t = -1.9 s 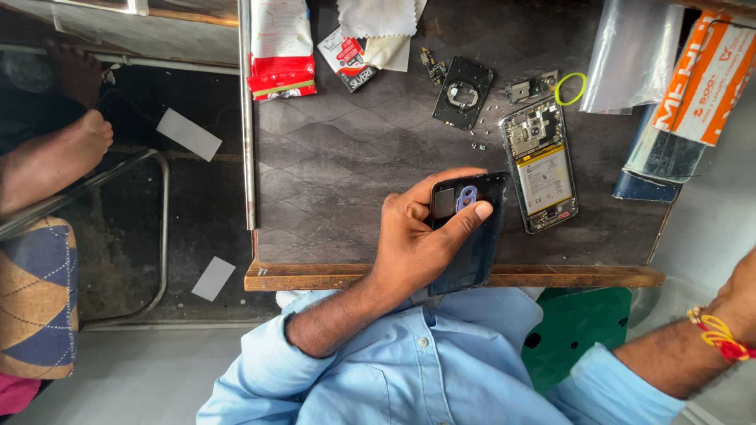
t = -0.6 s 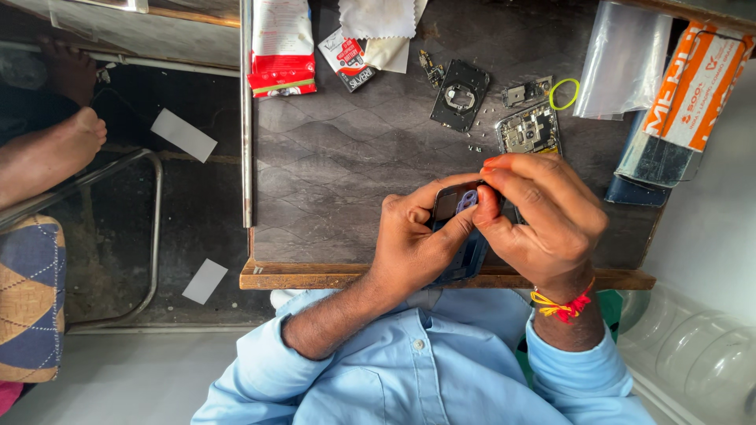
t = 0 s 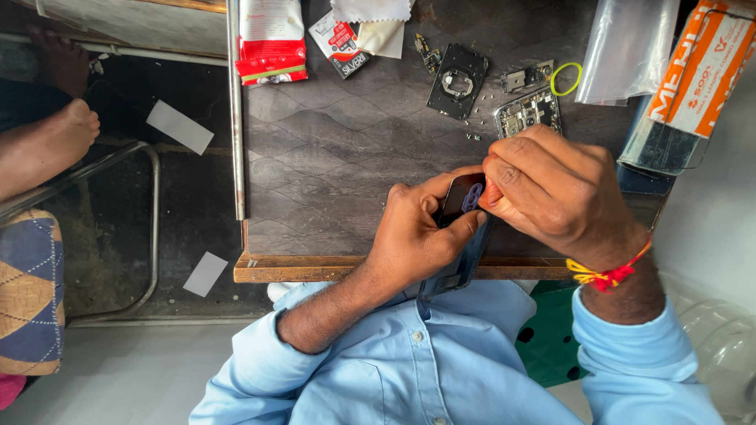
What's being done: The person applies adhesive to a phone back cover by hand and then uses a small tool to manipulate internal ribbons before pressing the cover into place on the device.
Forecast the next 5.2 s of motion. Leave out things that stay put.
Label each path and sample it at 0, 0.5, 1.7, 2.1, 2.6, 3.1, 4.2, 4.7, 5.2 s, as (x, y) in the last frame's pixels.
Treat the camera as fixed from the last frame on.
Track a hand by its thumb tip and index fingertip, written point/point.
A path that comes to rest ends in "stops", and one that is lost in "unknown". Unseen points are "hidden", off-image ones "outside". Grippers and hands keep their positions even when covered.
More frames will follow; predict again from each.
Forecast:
dark phone back cover: (458, 234) (462, 233) (461, 228) (456, 222) (455, 201) (451, 186) (460, 190) stops
left hand: (479, 217)/(487, 171) (482, 218)/(489, 175) (475, 210)/(478, 170) (475, 205)/(473, 161) (470, 186)/(453, 153) (462, 171)/(453, 138) (466, 186)/(468, 139) (473, 187)/(473, 142) (470, 185)/(471, 136)
right hand: (483, 185)/(493, 166) (540, 153)/(560, 153) (482, 168)/(494, 155) (499, 156)/(501, 142) (496, 191)/(504, 176) (488, 141)/(490, 132) (475, 142)/(496, 132) (493, 146)/(499, 136) (476, 136)/(498, 128)

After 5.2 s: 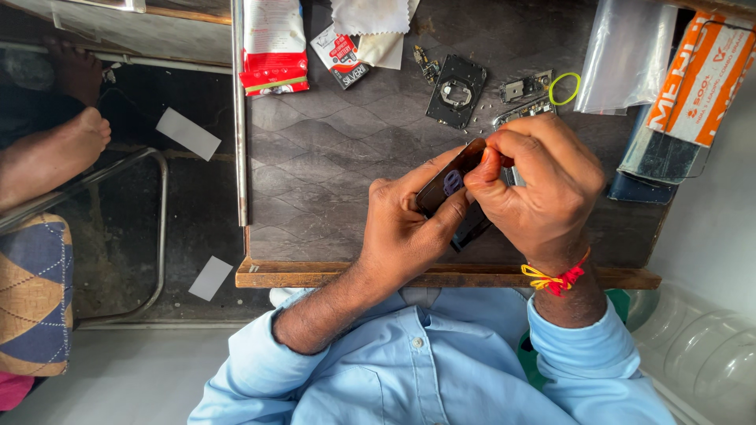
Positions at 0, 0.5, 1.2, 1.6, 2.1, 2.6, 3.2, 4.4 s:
left hand: (470, 193)/(472, 144) (470, 191)/(470, 152) (473, 195)/(472, 166) (471, 198)/(474, 159) (471, 200)/(474, 162) (474, 200)/(476, 158) stops
right hand: (476, 145)/(498, 137) (629, 217)/(604, 219) (525, 183)/(536, 166) (487, 156)/(498, 146) (487, 163)/(500, 152) (488, 157)/(500, 151) (483, 158)/(505, 156) (489, 153)/(500, 149)

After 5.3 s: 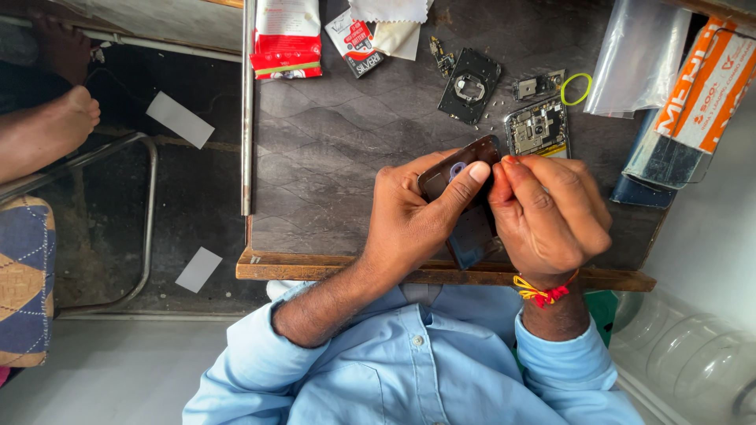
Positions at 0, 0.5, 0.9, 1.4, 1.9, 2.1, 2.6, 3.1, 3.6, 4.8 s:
dark phone back cover: (465, 203) (460, 193) (474, 198) (467, 197) (469, 196) (470, 197) (474, 198) stops
left hand: (483, 169)/(487, 160) (463, 157)/(471, 158) (424, 137)/(469, 159) (476, 171)/(480, 158) (487, 176)/(491, 155) (486, 178)/(491, 160) (489, 179)/(493, 159) (491, 180)/(495, 157) stops
right hand: (498, 154)/(511, 153) (657, 228)/(649, 219) (620, 211)/(616, 203) (507, 167)/(516, 152) (505, 154)/(522, 153) (510, 154)/(520, 153) (504, 158)/(521, 154) (503, 156)/(521, 157) (502, 157)/(522, 156) (514, 169)/(524, 162)

